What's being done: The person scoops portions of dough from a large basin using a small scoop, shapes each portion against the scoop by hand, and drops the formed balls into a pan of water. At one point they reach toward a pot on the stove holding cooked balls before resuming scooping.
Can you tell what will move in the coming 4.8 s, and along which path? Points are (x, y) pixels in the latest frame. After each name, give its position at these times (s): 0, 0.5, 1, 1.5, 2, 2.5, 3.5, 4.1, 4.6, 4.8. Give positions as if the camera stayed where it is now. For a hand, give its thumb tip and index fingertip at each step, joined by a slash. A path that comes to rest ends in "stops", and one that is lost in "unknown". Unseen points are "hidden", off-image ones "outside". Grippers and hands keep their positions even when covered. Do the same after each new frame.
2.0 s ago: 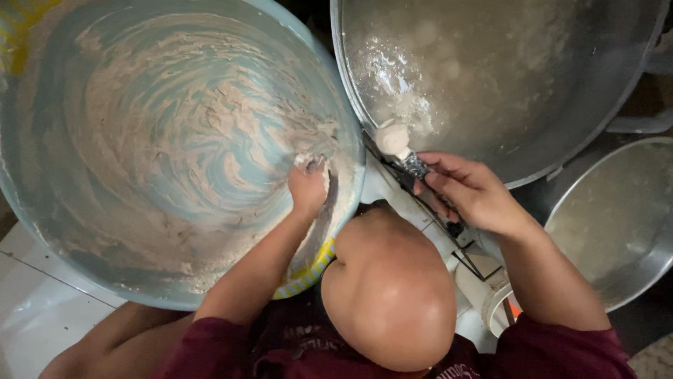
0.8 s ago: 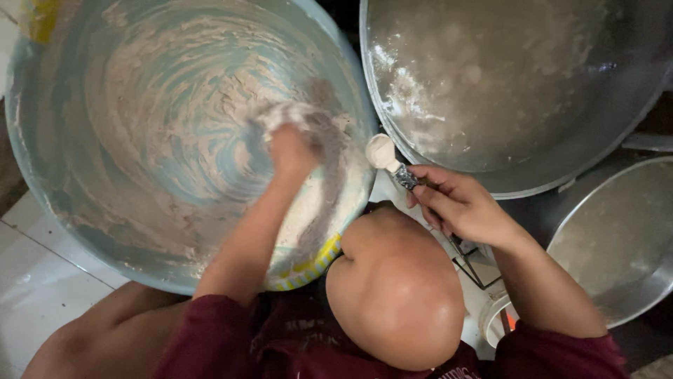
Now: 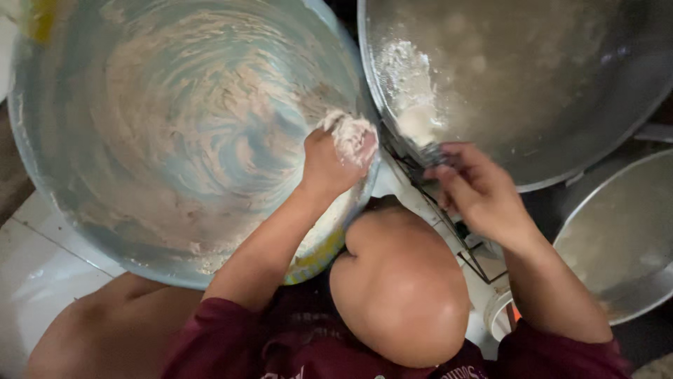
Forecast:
small white scoop with dark handle: (429, 147) (391, 167) (483, 128) (535, 106) (403, 166) (432, 151) (393, 163) (499, 124) (421, 147) (398, 158)
lump of pale sticky dough: (349, 134) (360, 142) (315, 164) (347, 132) (367, 143) (238, 98) (360, 142) (350, 140) (353, 133) (362, 140)
left hand: (371, 139)/(365, 146) (366, 163)/(364, 153) (327, 155)/(325, 147) (357, 118)/(343, 115) (382, 154)/(373, 144) (256, 83)/(248, 89) (378, 152)/(369, 142) (345, 117)/(350, 116) (376, 131)/(362, 131) (376, 149)/(367, 140)
right hand: (442, 171)/(434, 151) (414, 192)/(403, 164) (493, 156)/(494, 125) (525, 131)/(540, 115) (421, 189)/(410, 157) (453, 173)/(438, 158) (414, 188)/(408, 159) (506, 151)/(513, 120) (438, 177)/(431, 148) (419, 183)/(410, 154)

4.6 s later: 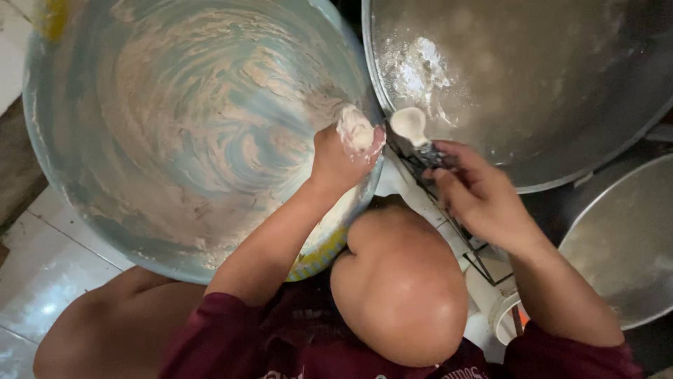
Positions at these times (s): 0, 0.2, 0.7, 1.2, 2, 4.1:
small white scoop with dark handle: (424, 145) (401, 156) (441, 150) (521, 115) (390, 164) (498, 133)
lump of pale sticky dough: (356, 131) (365, 138) (181, 189) (341, 152) (336, 149) (320, 111)
left hand: (379, 129)/(365, 129) (380, 147)/(370, 137) (197, 193)/(192, 183) (349, 139)/(347, 135) (335, 164)/(337, 149) (324, 102)/(323, 86)
right hand: (441, 175)/(434, 146) (421, 181)/(413, 151) (461, 172)/(449, 150) (520, 146)/(536, 122) (420, 187)/(402, 164) (508, 161)/(516, 134)

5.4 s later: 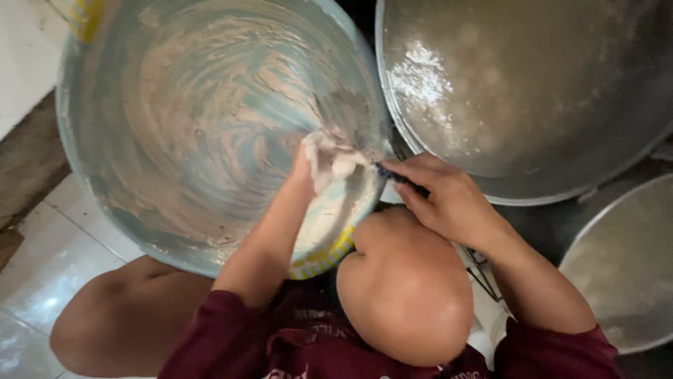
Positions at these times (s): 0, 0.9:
small white scoop with dark handle: (379, 168) (478, 175)
lump of pale sticky dough: (332, 157) (283, 72)
left hand: (349, 136)/(351, 137) (293, 86)/(283, 91)
right hand: (403, 190)/(391, 164) (483, 197)/(490, 174)

